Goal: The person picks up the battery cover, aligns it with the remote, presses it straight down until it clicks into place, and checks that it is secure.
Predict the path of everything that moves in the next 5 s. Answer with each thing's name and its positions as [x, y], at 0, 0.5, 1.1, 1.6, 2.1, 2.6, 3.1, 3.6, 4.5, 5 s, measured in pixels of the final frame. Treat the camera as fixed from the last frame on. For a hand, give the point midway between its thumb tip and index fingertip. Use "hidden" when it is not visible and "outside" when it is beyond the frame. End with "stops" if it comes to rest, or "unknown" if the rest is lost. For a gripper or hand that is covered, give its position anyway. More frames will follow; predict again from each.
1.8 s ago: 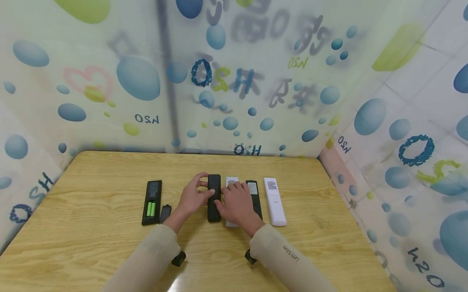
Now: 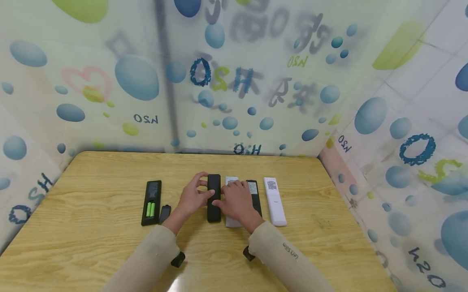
left hand: [208, 182] [208, 182] [206, 183] [207, 188] [207, 190] [207, 191] [204, 191] [183, 182] [139, 186] [142, 190]
right hand: [214, 199] [214, 199] [222, 196] [227, 197] [228, 197] [228, 198] [226, 199] [212, 201] [173, 211] [163, 213]

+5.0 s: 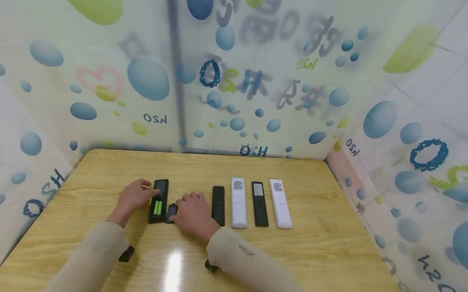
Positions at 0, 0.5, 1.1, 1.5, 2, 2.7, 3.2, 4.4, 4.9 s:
black remote with green batteries: [159, 201] [159, 201] [159, 201] [158, 201] [159, 200] [160, 198] [168, 195] [196, 196] [196, 197]
small black battery cover: [171, 213] [171, 213] [171, 213] [172, 212] [171, 214] [175, 214] [183, 212] [215, 205] [212, 205]
left hand: [150, 188] [153, 189] [153, 189] [153, 188] [154, 188] [155, 184] [163, 180] [190, 181] [190, 180]
right hand: [170, 212] [167, 212] [167, 210] [166, 208] [166, 208] [169, 208] [177, 206] [211, 199] [208, 199]

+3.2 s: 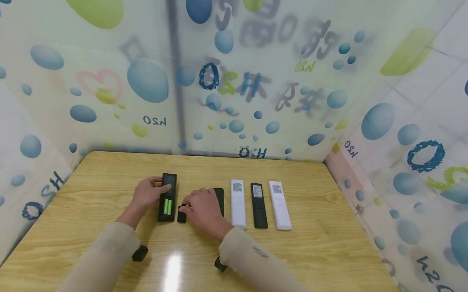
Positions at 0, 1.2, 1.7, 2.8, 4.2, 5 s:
black remote with green batteries: [167, 197] [196, 198] stops
small black battery cover: [182, 213] [214, 207] [211, 207] [196, 209] stops
left hand: [162, 182] [189, 182] stops
right hand: [177, 207] [210, 201] [207, 200] [189, 203] [191, 201] [197, 198]

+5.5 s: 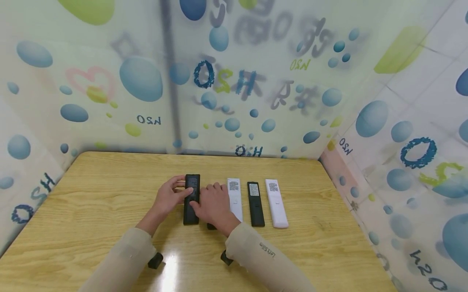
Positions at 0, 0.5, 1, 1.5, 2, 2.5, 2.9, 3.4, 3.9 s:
left hand: [185, 182] [186, 182] [185, 183] [185, 182] [184, 182] [184, 185] [186, 190] [185, 192] [184, 194]
right hand: [193, 199] [192, 200] [192, 201] [191, 201] [191, 201] [196, 201] [203, 201] stops

